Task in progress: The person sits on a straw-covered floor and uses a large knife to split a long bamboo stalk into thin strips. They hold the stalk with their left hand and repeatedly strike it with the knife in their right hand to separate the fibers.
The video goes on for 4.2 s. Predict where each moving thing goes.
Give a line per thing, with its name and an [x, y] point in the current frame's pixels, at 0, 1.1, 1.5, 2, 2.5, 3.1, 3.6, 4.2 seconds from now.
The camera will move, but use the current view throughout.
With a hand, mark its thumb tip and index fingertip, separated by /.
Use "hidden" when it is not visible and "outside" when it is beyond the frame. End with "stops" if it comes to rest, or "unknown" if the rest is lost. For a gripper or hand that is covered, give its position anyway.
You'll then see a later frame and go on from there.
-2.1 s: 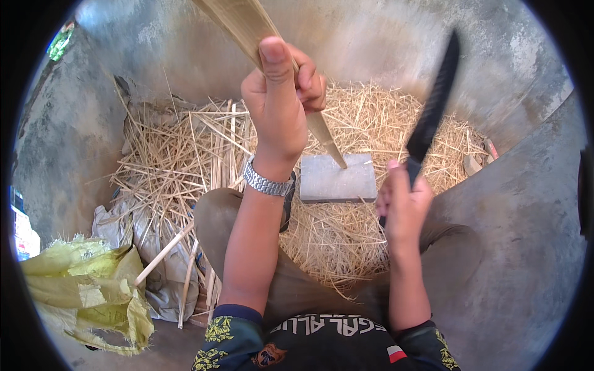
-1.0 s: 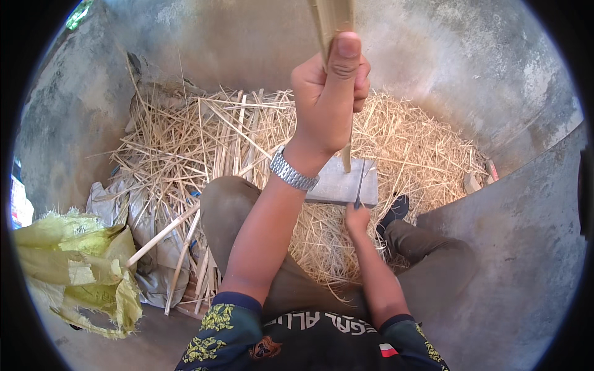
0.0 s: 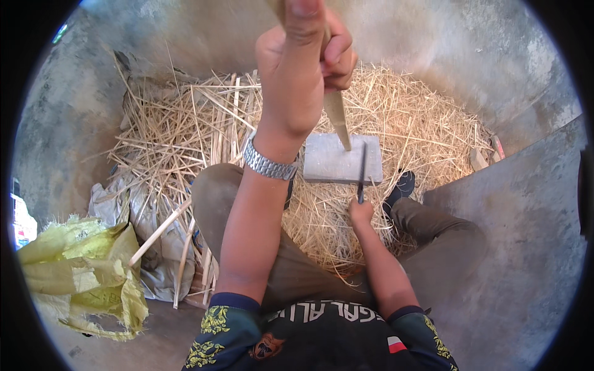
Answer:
long bamboo slat: [334, 104] outside outside outside [220, 5] [233, 2] [242, 7] [213, 12]
large black knife: [362, 173] [355, 136] [350, 138] [355, 138] [375, 136] [347, 143] [348, 144] [354, 137]
left hand: outside/[323, 55] [246, 1]/[322, 67] [239, 6]/[309, 66] [233, 17]/[303, 71] [222, 21]/[288, 76] [220, 21]/[299, 75] [209, 24]/[295, 81] [185, 35]/[280, 86]
right hand: [354, 198]/[357, 206] [356, 171]/[352, 181] [356, 171]/[351, 180] [346, 173]/[344, 181] [351, 176]/[348, 188] [340, 179]/[341, 188] [337, 184]/[338, 193] [340, 181]/[346, 191]

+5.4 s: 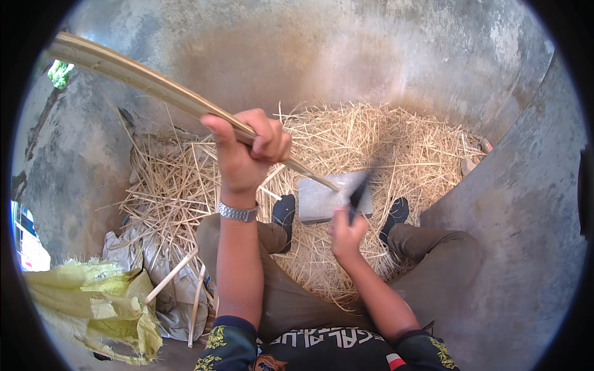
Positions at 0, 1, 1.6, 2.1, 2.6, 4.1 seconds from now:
long bamboo slat: [193, 105] [187, 104] [201, 107] [204, 112] [182, 119] [228, 123]
large black knife: [365, 184] [318, 173] [335, 160] [330, 163] [337, 162] [386, 208]
left hand: [189, 124]/[255, 151] [188, 118]/[248, 140] [203, 117]/[261, 141] [202, 129]/[259, 148] [174, 138]/[239, 153] [189, 132]/[262, 156]
right hand: [337, 209]/[334, 220] [322, 219]/[324, 231] [340, 207]/[341, 219] [336, 202]/[339, 216] [327, 208]/[331, 220] [340, 215]/[342, 227]

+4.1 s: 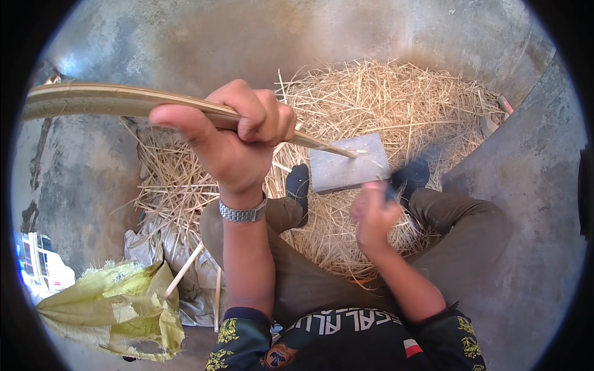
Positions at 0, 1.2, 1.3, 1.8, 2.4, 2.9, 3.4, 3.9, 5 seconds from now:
long bamboo slat: [186, 102] [182, 109] [188, 119] [171, 83] [188, 58] [169, 70] [204, 58] [234, 60] [210, 59]
large black knife: [405, 174] [337, 139] [354, 130] [333, 147] [340, 147] [361, 155] [334, 145] [354, 181] [345, 169]
left hand: [141, 126]/[238, 132] [137, 131]/[229, 128] [128, 135]/[226, 129] [162, 99]/[253, 121] [183, 76]/[262, 97] [165, 80]/[244, 96] [193, 75]/[258, 70] [227, 85]/[293, 84] [204, 85]/[272, 86]
right hand: [353, 185]/[357, 199] [347, 185]/[351, 200] [354, 179]/[357, 197] [337, 192]/[341, 202] [340, 186]/[344, 198] [343, 176]/[343, 181] [339, 184]/[345, 200] [357, 201]/[362, 207] [341, 195]/[344, 203]

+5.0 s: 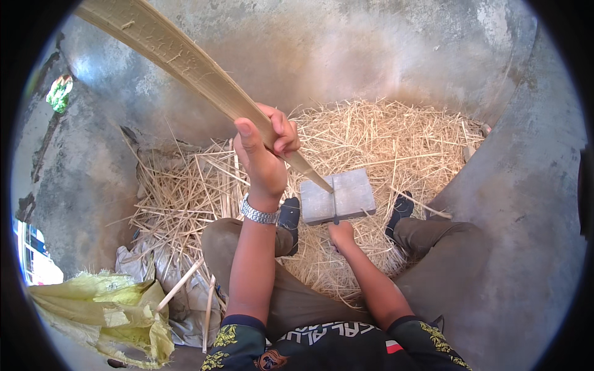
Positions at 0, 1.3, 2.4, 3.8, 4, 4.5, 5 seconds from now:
long bamboo slat: [232, 102] [209, 100] [205, 106] [202, 116] [202, 122] [189, 131] [186, 133]
large black knife: [334, 202] [393, 168] [314, 174] [317, 181] [330, 165] [355, 158] [379, 143]
left hand: [228, 122]/[276, 127] [214, 121]/[260, 143] [215, 116]/[257, 140] [206, 137]/[254, 161] [199, 138]/[248, 162] [183, 148]/[238, 166] [174, 155]/[238, 166]
right hand: [330, 226]/[333, 233] [337, 198]/[340, 212] [319, 216]/[322, 226] [318, 223]/[327, 232] [326, 206]/[334, 220] [328, 204]/[335, 219] [345, 194]/[351, 208]

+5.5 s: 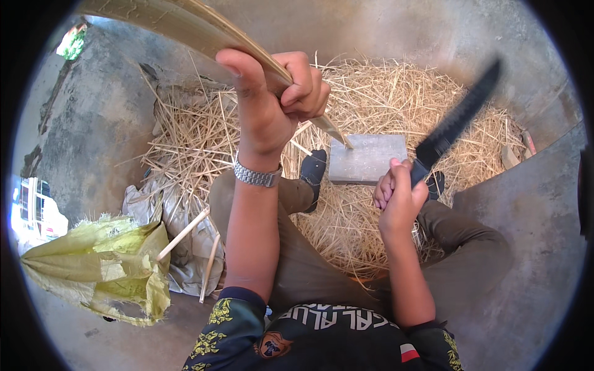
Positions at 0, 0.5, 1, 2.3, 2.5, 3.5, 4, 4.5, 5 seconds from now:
long bamboo slat: [215, 37] [212, 47] [270, 31] [238, 6] [241, 7] [230, 25] [236, 29] [239, 25] [276, 18]
large black knife: [449, 128] [394, 112] [378, 125] [372, 138] [471, 156] [430, 172] [375, 145] [374, 150] [360, 149]
left hand: [197, 66]/[287, 100] [196, 70]/[291, 100] [244, 55]/[321, 99] [227, 27]/[308, 77] [232, 28]/[313, 84] [214, 49]/[295, 96] [212, 50]/[294, 95] [218, 47]/[305, 97] [254, 33]/[323, 90]
right hand: [385, 164]/[384, 183] [374, 164]/[381, 178] [369, 171]/[370, 185] [362, 187]/[367, 201] [393, 181]/[389, 199] [368, 189]/[375, 205] [364, 192]/[373, 204] [361, 198]/[367, 206] [353, 196]/[361, 208]

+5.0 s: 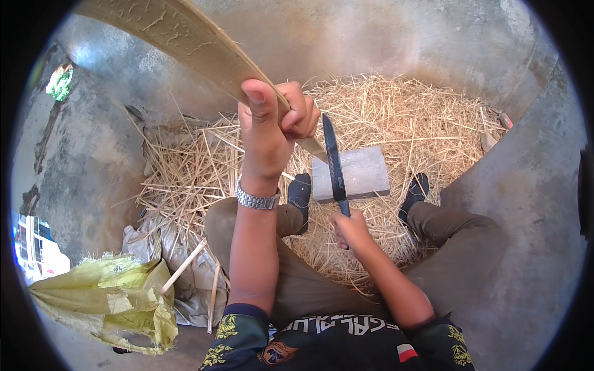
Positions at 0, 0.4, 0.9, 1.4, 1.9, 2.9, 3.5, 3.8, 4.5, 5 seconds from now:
long bamboo slat: [232, 72] [226, 71] [200, 77] [187, 84] [197, 96] [199, 94] [205, 94] [197, 98] [196, 90] [218, 65]
large black knife: [335, 167] [341, 181] [327, 161] [334, 164] [341, 163] [431, 135] [451, 204] [396, 133] [355, 162] [344, 159]
left hand: [216, 91]/[281, 124] [214, 93]/[278, 123] [195, 96]/[255, 121] [188, 99]/[247, 123] [194, 117]/[256, 136] [188, 116]/[258, 141] [192, 115]/[263, 140] [193, 115]/[261, 140] [181, 117]/[261, 138] [223, 75]/[270, 117]
right hand: [336, 212]/[345, 221] [343, 206]/[348, 219] [330, 206]/[338, 215] [342, 208]/[343, 216] [346, 208]/[354, 215] [389, 184]/[396, 200] [369, 195]/[372, 208] [376, 186]/[380, 201] [355, 204]/[367, 213] [343, 202]/[349, 213]

